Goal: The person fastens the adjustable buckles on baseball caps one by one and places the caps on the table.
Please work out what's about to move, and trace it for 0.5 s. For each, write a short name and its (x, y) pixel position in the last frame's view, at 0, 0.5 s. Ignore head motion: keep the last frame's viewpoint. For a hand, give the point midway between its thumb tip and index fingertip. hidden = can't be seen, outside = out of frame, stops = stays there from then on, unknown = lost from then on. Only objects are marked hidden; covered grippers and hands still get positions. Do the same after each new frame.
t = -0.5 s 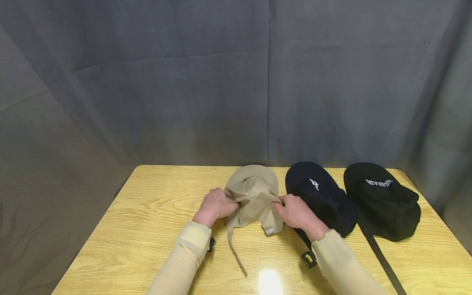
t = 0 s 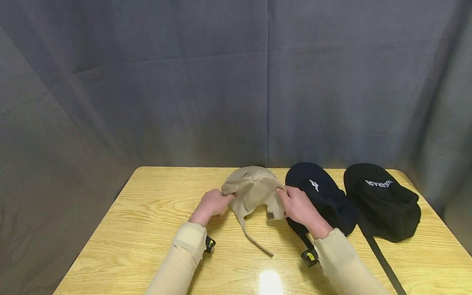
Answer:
beige baseball cap: (254, 190) (256, 166)
left hand: (232, 198) (232, 175)
right hand: (275, 191) (278, 179)

